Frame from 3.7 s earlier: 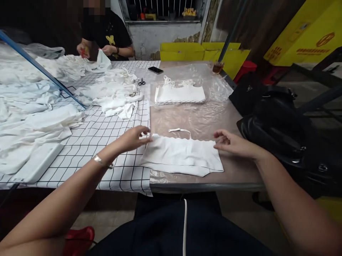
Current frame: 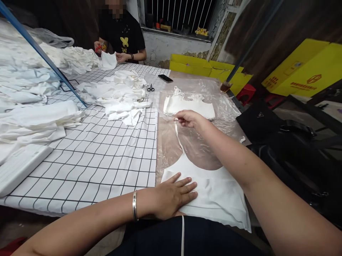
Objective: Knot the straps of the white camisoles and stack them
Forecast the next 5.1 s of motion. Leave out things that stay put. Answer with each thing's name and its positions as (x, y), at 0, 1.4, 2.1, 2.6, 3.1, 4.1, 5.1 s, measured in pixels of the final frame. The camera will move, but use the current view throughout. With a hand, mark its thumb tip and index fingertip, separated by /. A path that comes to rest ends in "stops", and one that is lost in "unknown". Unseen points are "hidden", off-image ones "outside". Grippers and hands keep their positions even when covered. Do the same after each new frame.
white scalloped camisole: (205, 191) (195, 188) (194, 180) (195, 180) (197, 180) (195, 177) (188, 172)
left hand: (190, 214)/(200, 195) (183, 153)/(183, 158) (191, 143)/(190, 146) (180, 157)/(179, 153) (179, 167)/(178, 165) (171, 171)/(170, 160) (234, 222)/(235, 192)
right hand: (173, 119)/(175, 119) (192, 167)/(193, 175) (202, 172)/(201, 178) (195, 161)/(195, 156) (183, 161)/(184, 158) (181, 144)/(185, 143) (223, 149)/(218, 148)

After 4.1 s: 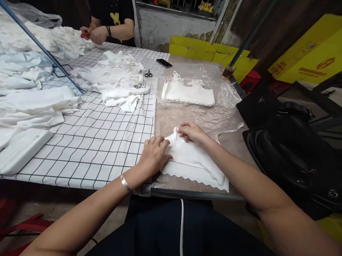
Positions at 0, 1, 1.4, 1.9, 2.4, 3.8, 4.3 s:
left hand: (169, 154)/(168, 144) (226, 196)/(229, 172) (242, 158)/(235, 168) (237, 149)/(242, 150) (214, 140)/(211, 143) (203, 153)/(200, 153) (163, 151)/(158, 149)
right hand: (179, 129)/(183, 128) (221, 134)/(217, 134) (246, 150)/(238, 142) (247, 168)/(233, 166) (254, 158)/(242, 163) (205, 150)/(206, 151) (224, 165)/(238, 171)

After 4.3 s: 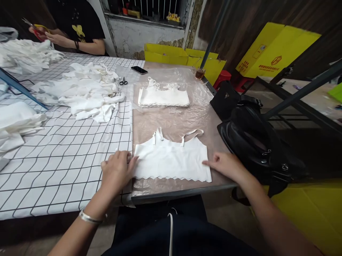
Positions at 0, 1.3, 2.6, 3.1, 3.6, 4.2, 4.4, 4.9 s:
white scalloped camisole: (171, 159) (179, 85) (165, 97) stops
white scalloped camisole: hidden hidden (103, 107) (101, 108) (85, 105) (117, 153) (115, 154) (155, 144)
left hand: (142, 156)/(138, 155) (140, 63)/(141, 55) (90, 83)/(89, 84) (88, 89)/(90, 93) (81, 107)/(91, 109) (93, 150)/(105, 144) (89, 138)/(109, 132) (129, 162)/(128, 144)
right hand: (202, 159)/(215, 162) (217, 70)/(220, 67) (177, 108)/(178, 99) unknown

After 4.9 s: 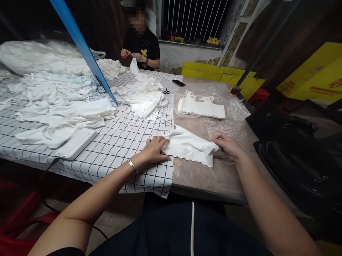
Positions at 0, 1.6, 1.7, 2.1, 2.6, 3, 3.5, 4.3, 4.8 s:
white scalloped camisole: (190, 146) (253, 57) (243, 75) (204, 161) (208, 165) (208, 169) (200, 171) (213, 170) (213, 164)
left hand: (170, 155)/(169, 141) (201, 42)/(200, 46) (195, 70)/(193, 74) (175, 163)/(172, 166) (177, 167)/(181, 164) (174, 169)/(181, 167) unknown
right hand: (210, 139)/(217, 139) (310, 61)/(315, 68) (294, 89)/(299, 96) (247, 182)/(252, 190) (250, 189)/(248, 185) (258, 200)/(254, 192) (191, 129)/(196, 131) (208, 118)/(209, 117) (202, 176)/(197, 179)

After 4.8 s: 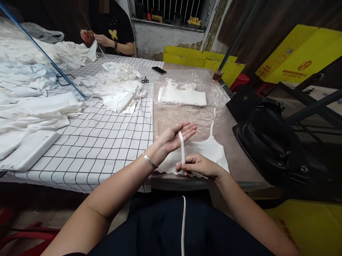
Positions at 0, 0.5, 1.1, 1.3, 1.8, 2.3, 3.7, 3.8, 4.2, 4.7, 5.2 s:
white scalloped camisole: (193, 153) (190, 161) (189, 161) (190, 161) (189, 161) (189, 160) (189, 159) (188, 157) (188, 153) stops
left hand: (182, 125)/(190, 121) (175, 147)/(170, 145) (176, 147)/(174, 148) (176, 147)/(174, 149) (176, 147)/(174, 148) (175, 146)/(174, 148) (182, 178)/(181, 158) (181, 178)/(181, 157) (216, 196)/(221, 174) (212, 191)/(224, 179) (215, 142)/(224, 144)
right hand: (179, 168)/(176, 170) (187, 137)/(188, 135) (180, 143)/(180, 144) (179, 145)/(178, 145) (179, 145)/(179, 145) (178, 145)/(178, 146) (170, 112)/(170, 111) (167, 113)/(167, 113) unknown

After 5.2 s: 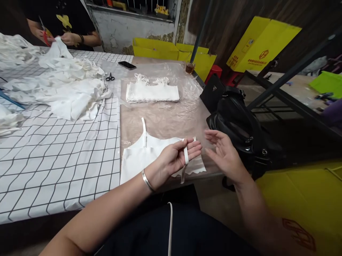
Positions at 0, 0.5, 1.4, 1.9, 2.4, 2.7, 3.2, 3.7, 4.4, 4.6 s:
white scalloped camisole: (158, 154) (165, 162) (167, 161) (168, 162) (167, 164) (171, 157) (169, 156) (165, 159) (155, 51) (153, 78)
left hand: (186, 138)/(195, 140) (183, 124)/(187, 129) (175, 149)/(172, 149) (176, 148)/(174, 149) (176, 149)/(174, 151) (169, 151)/(167, 145) (139, 162)/(138, 165) (122, 167)/(125, 160) (115, 40)/(117, 31) (127, 81)/(129, 77)
right hand: (202, 152)/(202, 135) (190, 167)/(189, 169) (184, 136)/(187, 134) (178, 144)/(180, 143) (175, 146)/(178, 146) (182, 132)/(184, 133) (198, 161)/(206, 164) (199, 157)/(209, 161) (184, 54)/(190, 52) (175, 83)/(179, 81)

